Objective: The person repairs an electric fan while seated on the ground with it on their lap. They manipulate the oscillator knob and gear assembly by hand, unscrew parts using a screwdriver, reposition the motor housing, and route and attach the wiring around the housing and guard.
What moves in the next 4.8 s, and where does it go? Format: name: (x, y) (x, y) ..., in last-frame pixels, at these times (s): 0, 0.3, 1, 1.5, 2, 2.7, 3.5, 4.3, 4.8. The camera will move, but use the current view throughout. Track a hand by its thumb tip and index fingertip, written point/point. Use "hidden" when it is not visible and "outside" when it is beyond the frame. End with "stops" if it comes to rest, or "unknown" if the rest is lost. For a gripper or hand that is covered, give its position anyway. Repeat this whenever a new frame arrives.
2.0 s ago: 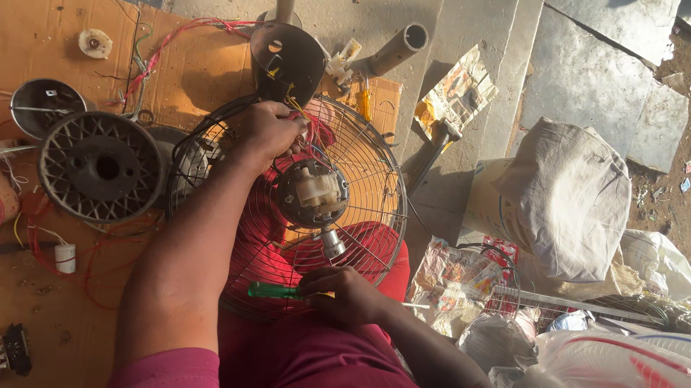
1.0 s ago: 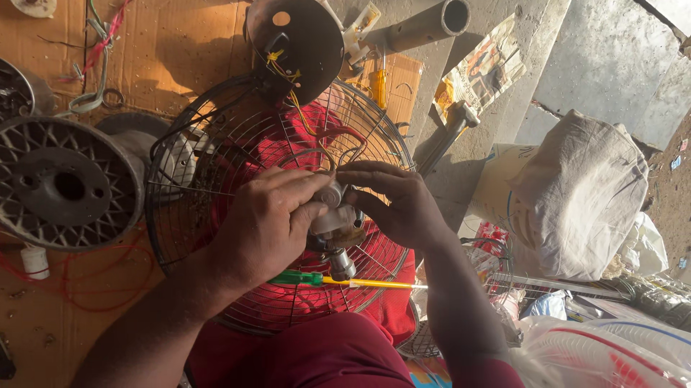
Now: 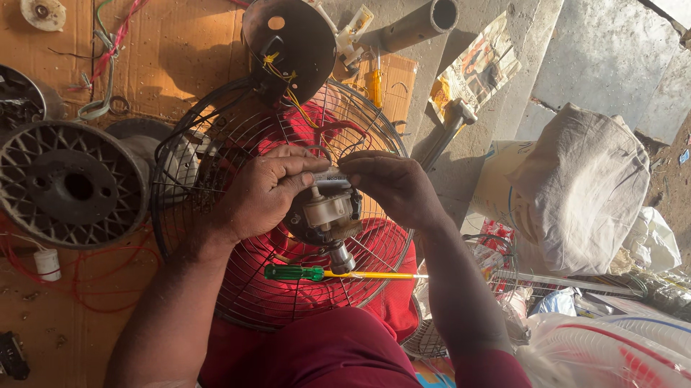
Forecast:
black motor housing cover: (289, 48) (289, 48) (289, 48) (289, 48) (289, 48) (289, 48) (309, 82) (305, 87) (314, 103)
dark power cord: (176, 135) (176, 135) (176, 135) (176, 135) (176, 135) (176, 135) (176, 135) (163, 150) (163, 118)
left hand: (314, 176)/(327, 164) (321, 178)/(327, 171) (333, 174)/(330, 169) (334, 192)/(335, 169) (350, 184)/(334, 172) (336, 181)/(333, 168) (335, 175)/(333, 162) (175, 184)/(169, 173) (99, 207)/(111, 203)
right hand: (354, 182)/(343, 166) (361, 179)/(354, 161) (369, 184)/(364, 162) (352, 181)/(339, 161) (350, 177)/(338, 163) (358, 126)/(346, 113) (331, 96)/(332, 42) (357, 77)/(327, 72) (389, 72)/(351, 19)

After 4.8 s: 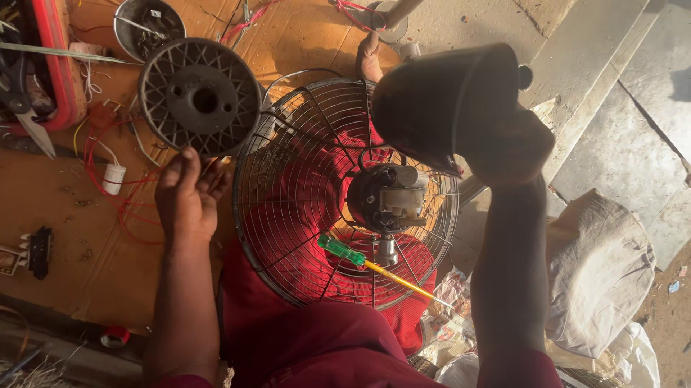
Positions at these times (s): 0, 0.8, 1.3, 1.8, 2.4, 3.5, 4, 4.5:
black motor housing cover: (445, 102) (528, 176) (503, 218) (476, 230) (501, 231) (428, 158) (437, 141) (464, 127)
dark power cord: (265, 92) (316, 65) (371, 96) (400, 118) (530, 134) (588, 268) (544, 301) (544, 301)
left hand: (189, 145)/(195, 147) (290, 45)/(309, 76) outside (513, 93)/(545, 76) (533, 232)/(525, 175) (418, 115)/(437, 81) (416, 133)/(436, 131) (441, 140)/(450, 135)
right hand: (493, 103)/(468, 57) (536, 233)/(526, 197) (512, 259)/(502, 233) (485, 276)/(470, 249) (494, 278)/(480, 227) (555, 269)/(561, 259) outside/(590, 368) (419, 210)/(421, 196)

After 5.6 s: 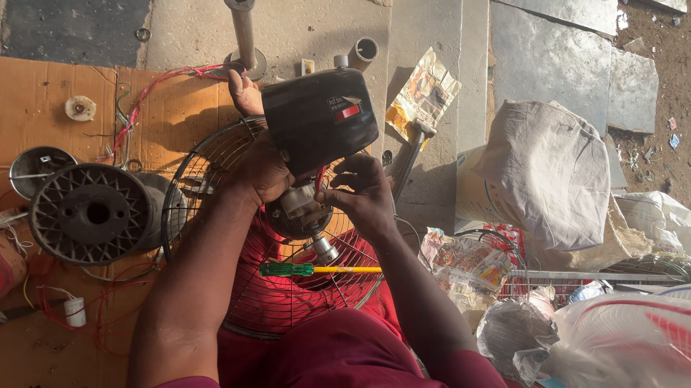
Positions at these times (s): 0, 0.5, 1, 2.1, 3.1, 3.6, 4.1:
black motor housing cover: (320, 119) (346, 112) (396, 111) (375, 146) (351, 147) (346, 151) (353, 167)
bunch of red and yellow motor wires: (320, 180) (326, 181) (325, 147) (327, 154) (302, 157) (305, 159) hidden
left hand: (314, 143)/(321, 118) (324, 155)/(324, 123) (321, 169)/(316, 164) (316, 167)/(316, 163) (296, 168)/(295, 171) (306, 181)/(291, 166) (304, 186)/(302, 162)
right hand: (322, 195)/(344, 157) (380, 118)/(369, 85) (429, 110)/(395, 98) (413, 144)/(381, 129) (391, 154)/(370, 131) (381, 160)/(381, 131) (388, 171)/(377, 135)

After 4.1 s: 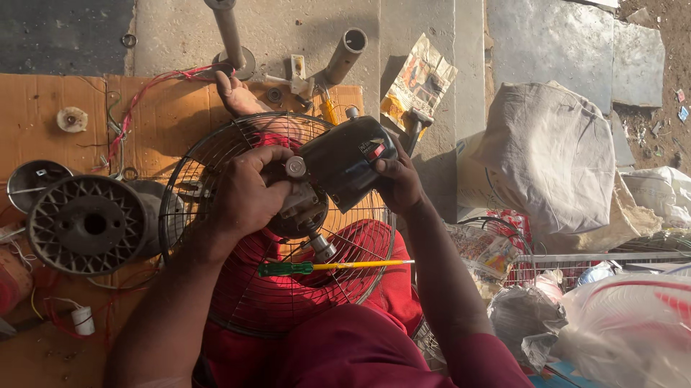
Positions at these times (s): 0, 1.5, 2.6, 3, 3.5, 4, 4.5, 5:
fan motor with round wire guard: (287, 219) (287, 219) (287, 219) (287, 219) (287, 219) (287, 219) (287, 219) (270, 221)
black motor housing cover: (348, 162) (356, 131) (352, 139) (345, 157) (329, 180) (315, 195) (296, 198) (290, 192)
left hand: (299, 183)/(294, 159) (308, 170)/(310, 162) (311, 186)/(309, 171) (305, 185)/(312, 173) (294, 183)/(311, 168) (282, 188)/(305, 170) (266, 166)/(270, 159) (255, 174)/(299, 174)
right hand: (382, 163)/(371, 127) (377, 124)/(380, 90) (373, 132)/(370, 108) (353, 175)/(369, 109) (341, 209)/(360, 129) (327, 236)/(343, 150) (308, 233)/(311, 149) (277, 232)/(278, 156)

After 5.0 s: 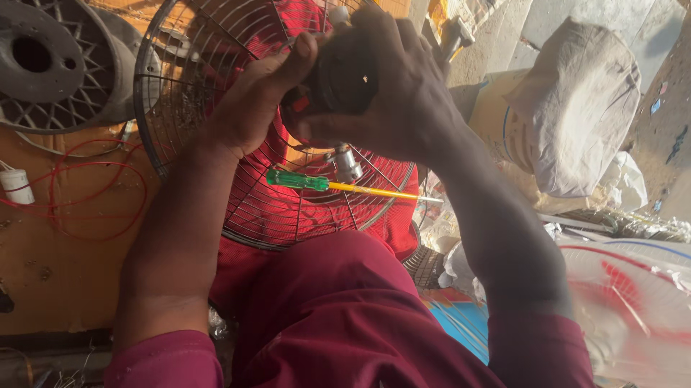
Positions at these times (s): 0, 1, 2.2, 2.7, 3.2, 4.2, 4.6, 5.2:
fan motor with round wire guard: (286, 113) (287, 114) (286, 105) (267, 110) (273, 106) (223, 85) (211, 81) (168, 108)
black motor housing cover: (335, 81) (339, 81) (316, 76) (304, 77) (316, 99) (171, 77) (135, 76) (105, 134)
left hand: (295, 41)/(336, 60) (317, 58)/(312, 86) (283, 46)/(298, 50) (269, 49)/(281, 45) (286, 73)/(304, 64) (82, 8)/(151, 29) (2, 2)/(114, 12) outside/(72, 86)
right hand: (309, 131)/(342, 21) (313, 110)/(342, 37) (429, 16)/(438, 0) (411, 64)/(394, 83) (424, 67)/(408, 89) (390, 120)/(377, 144) (371, 126)/(367, 140) (325, 131)/(327, 145)

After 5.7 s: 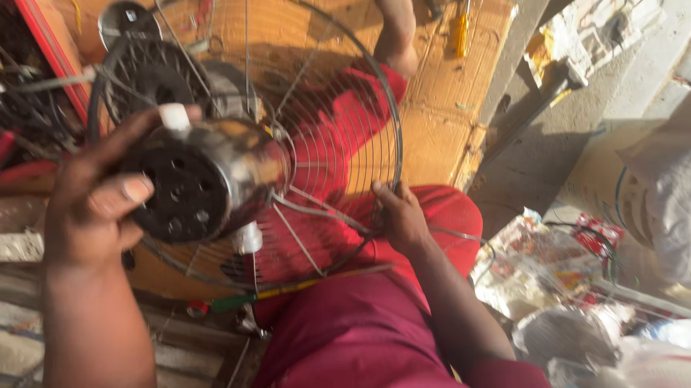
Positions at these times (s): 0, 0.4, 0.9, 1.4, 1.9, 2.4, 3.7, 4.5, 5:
fan motor with round wire guard: (250, 145) (247, 143) (245, 136) (252, 103) (245, 100) (243, 97) hidden (263, 121) (277, 148)
black motor housing cover: (200, 181) (234, 160) (250, 155) (234, 177) (225, 176) (234, 152) hidden (226, 162) (220, 151)
left hand: (143, 190)/(167, 119) (261, 215)/(189, 124) (289, 204)/(209, 99) (269, 242)/(192, 156) (260, 244)/(175, 155) (264, 196)/(207, 90) unknown
right hand: (376, 181)/(380, 188) (367, 191)/(366, 198) (380, 156)/(387, 146) (284, 137)/(270, 133) (303, 140)/(267, 107) (345, 118)/(335, 113) (466, 125)/(463, 122) (455, 90)/(454, 89) (293, 215)/(288, 207)

